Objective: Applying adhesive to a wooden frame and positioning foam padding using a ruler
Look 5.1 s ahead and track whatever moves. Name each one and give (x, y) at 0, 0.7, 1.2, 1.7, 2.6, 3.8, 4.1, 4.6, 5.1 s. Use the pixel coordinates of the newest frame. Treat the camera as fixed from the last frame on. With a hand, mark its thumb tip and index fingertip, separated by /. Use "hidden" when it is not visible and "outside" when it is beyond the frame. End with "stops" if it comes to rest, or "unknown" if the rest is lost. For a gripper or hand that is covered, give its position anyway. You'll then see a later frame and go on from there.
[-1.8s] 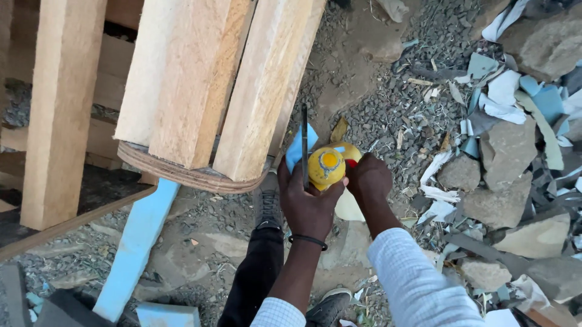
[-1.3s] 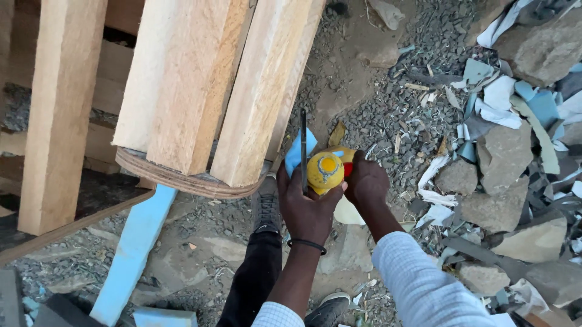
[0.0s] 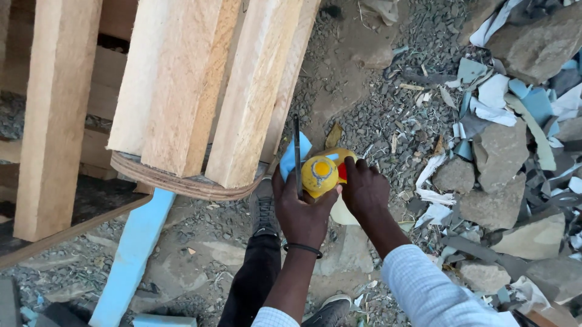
yellow adhesive bottle: (319, 176) (323, 175) (323, 175) (325, 175) (323, 176) outside hidden hidden hidden
thin metal blade: (297, 156) (301, 156) (301, 156) (302, 155) (301, 155) outside outside hidden hidden
small blue foam scrap: (294, 154) (297, 155) (297, 153) (298, 153) (298, 153) outside outside hidden hidden
left hand: (336, 184)/(300, 155) (339, 185)/(305, 159) (341, 181)/(303, 158) (338, 184)/(306, 160) (339, 188)/(307, 161) outside unknown
right hand: (343, 189)/(348, 165) (342, 175)/(357, 176) (344, 182)/(353, 169) (343, 181)/(343, 164) (355, 180)/(368, 166) outside outside unknown

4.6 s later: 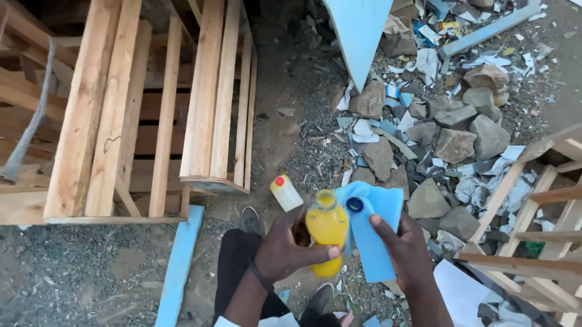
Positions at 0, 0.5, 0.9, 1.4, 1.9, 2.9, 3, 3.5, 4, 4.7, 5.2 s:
yellow adhesive bottle: (326, 233) (373, 263) (390, 279) (387, 284) (394, 312) (443, 317) (446, 288) (371, 224) (397, 236) (398, 298) (379, 246)
thin metal blade: (303, 213) (345, 235) (347, 223) (349, 207) (378, 222) (442, 256) (432, 236) (379, 210) (387, 226) (398, 251) hidden
small blue foam scrap: (373, 227) (424, 253) (462, 257) (494, 271) (529, 297) (540, 319) (520, 294) (436, 256) (465, 237) (455, 306) (419, 254)
dark blue bottle cap: (355, 204) (405, 217) (450, 225) (471, 232) hidden hidden hidden hidden hidden hidden hidden
left hand: (338, 252)/(331, 224) (383, 283)/(387, 242) (399, 305)/(389, 233) (381, 286)/(386, 231) (407, 310)/(414, 275) outside/(410, 279) (458, 321)/(438, 258) (394, 245)/(371, 196) (408, 267)/(426, 210) outside/(415, 289) (396, 274)/(368, 234)
right hand: (373, 216)/(368, 208) (428, 240)/(425, 189) (465, 248)/(456, 190) (493, 255)/(476, 200) (511, 285)/(479, 243) outside/(507, 273) (503, 298)/(498, 245) (431, 229)/(426, 220) (452, 234)/(441, 180) (444, 301)/(411, 264) (401, 243)/(406, 204)

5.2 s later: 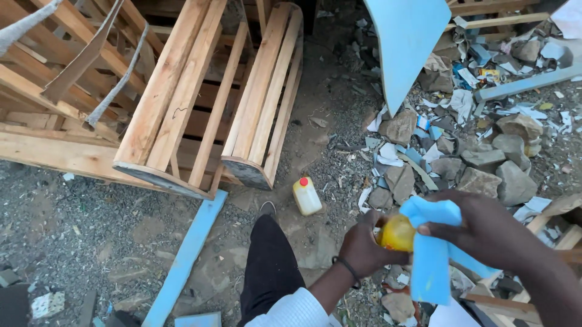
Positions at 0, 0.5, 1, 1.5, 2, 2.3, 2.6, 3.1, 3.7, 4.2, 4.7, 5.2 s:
yellow adhesive bottle: (397, 234) (372, 242) (362, 231) (345, 236) (329, 224) (346, 222) (350, 219) (360, 213) (362, 235) (320, 197) (311, 199) (333, 194)
thin metal blade: hidden hidden hidden (333, 208) (311, 207) (352, 202) (357, 204) (366, 191) (372, 208) hidden hidden hidden
small blue foam scrap: (434, 243) (410, 234) (397, 211) (383, 210) (376, 218) (397, 226) (400, 233) (407, 230) (419, 257) (342, 201) (362, 202) (305, 259)
dark blue bottle cap: hidden hidden hidden hidden hidden hidden hidden hidden hidden (330, 171) (315, 182) (349, 187)
left hand: (410, 257)/(388, 225) (373, 262)/(387, 241) (368, 247)/(370, 225) (357, 251)/(352, 225) (340, 245)/(339, 207) (353, 244)/(346, 200) (350, 234)/(348, 197) (365, 228)/(359, 191) (354, 256)/(364, 220) (337, 208)/(315, 191) (327, 215)/(314, 191) (349, 217)/(318, 198)
right hand: (420, 230)/(428, 202) (401, 231)/(372, 205) (383, 204)/(373, 176) (370, 214)/(346, 192) (370, 205)/(339, 188) (394, 223)/(358, 210) (388, 240)/(365, 207) (389, 229)/(386, 201) (398, 247)/(373, 216) (344, 189)/(346, 173) (354, 204)/(347, 180) (343, 188)/(339, 175)

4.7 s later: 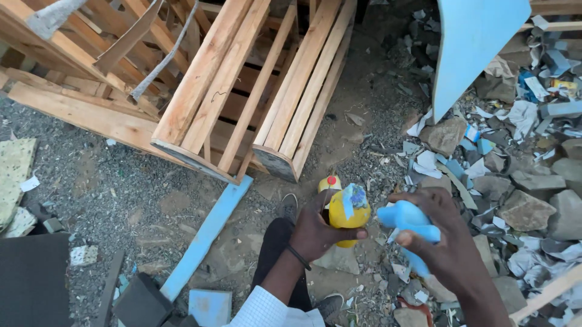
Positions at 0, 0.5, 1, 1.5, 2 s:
yellow adhesive bottle: (348, 213) (376, 213) (365, 216) (306, 212) (315, 188)
small blue foam scrap: (409, 229) (323, 257) stops
dark blue bottle cap: (356, 195) (395, 208) (369, 193) (296, 201) (317, 186)
left hand: (365, 234)/(353, 204) (388, 238)/(355, 211) (383, 231)/(362, 204) (320, 214)/(304, 205) (325, 190)/(313, 184)
right hand: (401, 231)/(392, 199) (392, 213)/(388, 197) (463, 211)/(441, 226) (380, 231)/(390, 250) (333, 190)/(334, 183)

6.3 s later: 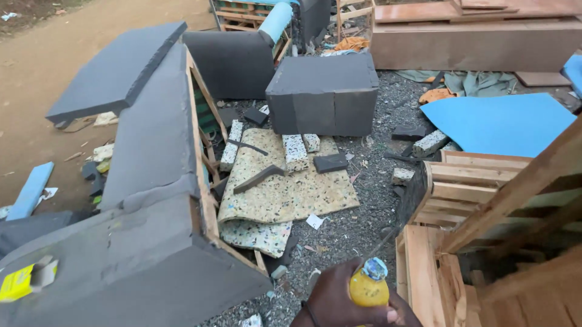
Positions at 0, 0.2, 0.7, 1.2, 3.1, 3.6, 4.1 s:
yellow adhesive bottle: (369, 289) (372, 218) (384, 113) (423, 37) outside outside outside
thin metal blade: (380, 245) (384, 176) (390, 83) (425, 18) outside outside outside
dark blue bottle cap: (375, 269) (382, 189) (392, 92) (426, 27) outside outside outside
left hand: (393, 312)/(369, 284) (393, 211)/(372, 191) (399, 104)/(381, 96) (433, 34)/(423, 31) outside unknown
right hand: (369, 304)/(367, 273) (369, 237)/(365, 224) (376, 128)/(381, 119) (423, 39)/(425, 45) unknown

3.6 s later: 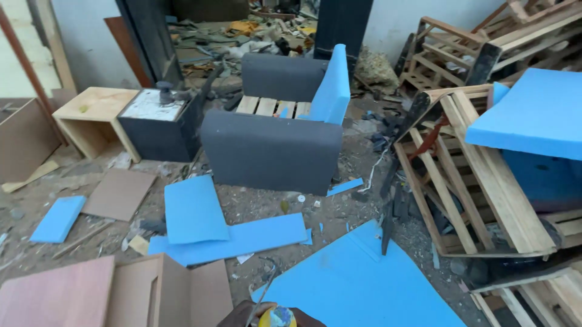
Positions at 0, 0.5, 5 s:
yellow adhesive bottle: (332, 319) (309, 187) hidden
thin metal blade: (301, 297) (287, 179) hidden
dark blue bottle cap: (327, 299) (308, 179) hidden

